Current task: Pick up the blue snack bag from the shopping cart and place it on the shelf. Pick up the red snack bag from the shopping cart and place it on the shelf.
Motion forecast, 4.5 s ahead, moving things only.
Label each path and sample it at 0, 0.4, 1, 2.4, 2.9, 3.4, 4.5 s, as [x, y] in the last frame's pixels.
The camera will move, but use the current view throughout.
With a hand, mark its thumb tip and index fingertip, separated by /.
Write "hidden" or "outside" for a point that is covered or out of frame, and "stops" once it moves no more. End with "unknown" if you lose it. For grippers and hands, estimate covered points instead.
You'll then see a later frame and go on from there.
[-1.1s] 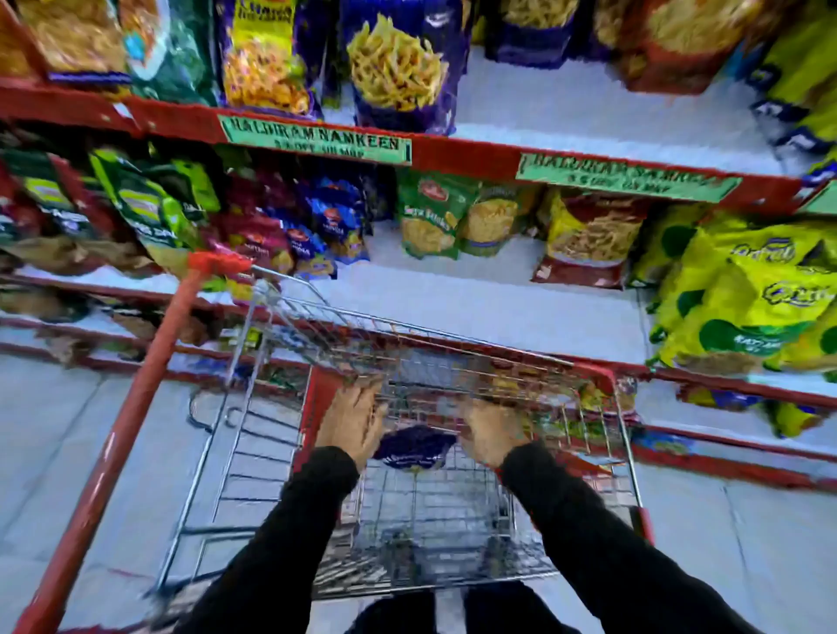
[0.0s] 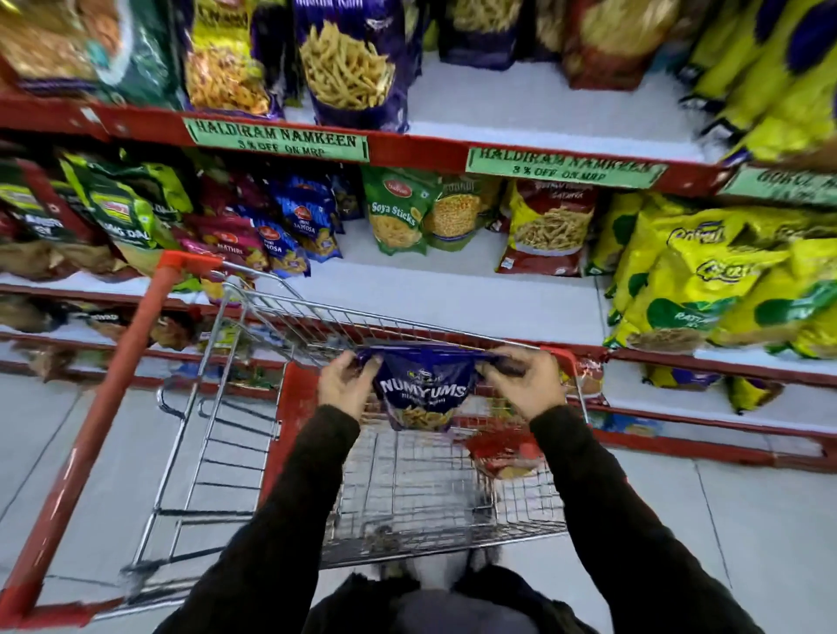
blue Numyums snack bag: [424, 387] [507, 264] outside outside stops
red Numyums snack bag: [504, 452] [504, 452] [504, 452] [504, 452] [504, 452] [504, 452] [581, 322]
left hand: [377, 366]/[377, 363] [437, 198]/[437, 193] outside [442, 3]/[437, 36] [476, 165]/[489, 143] [441, 447]/[462, 416] [523, 278]/[525, 280]
right hand: [479, 369]/[481, 361] [593, 213]/[599, 205] outside [583, 22]/[561, 30] [551, 188]/[541, 183] [585, 453]/[569, 437] [684, 304]/[697, 301]

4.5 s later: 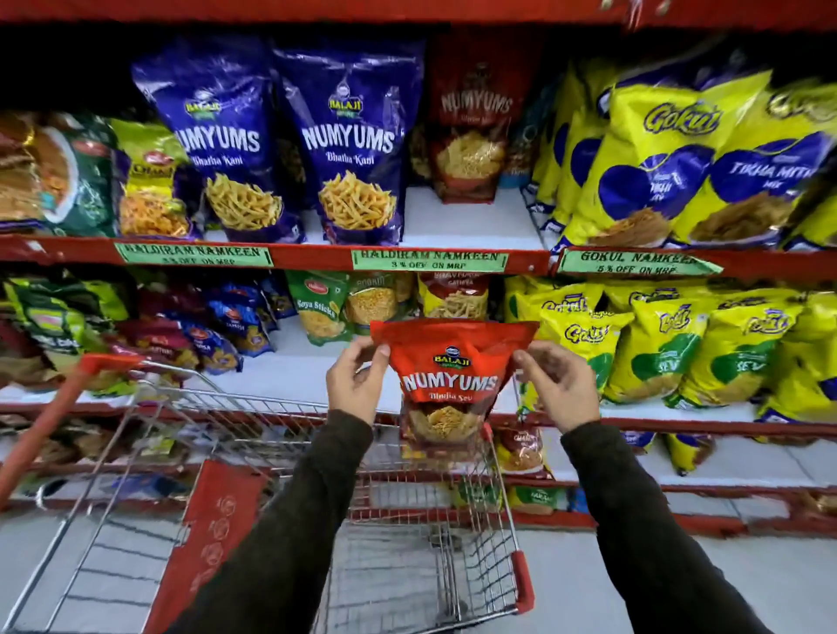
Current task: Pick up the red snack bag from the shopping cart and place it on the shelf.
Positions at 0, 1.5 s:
red Numyums snack bag: [449, 386] [489, 138]
left hand: [384, 350]/[383, 350] [439, 90]/[437, 117]
right hand: [517, 360]/[522, 356] [534, 105]/[525, 125]

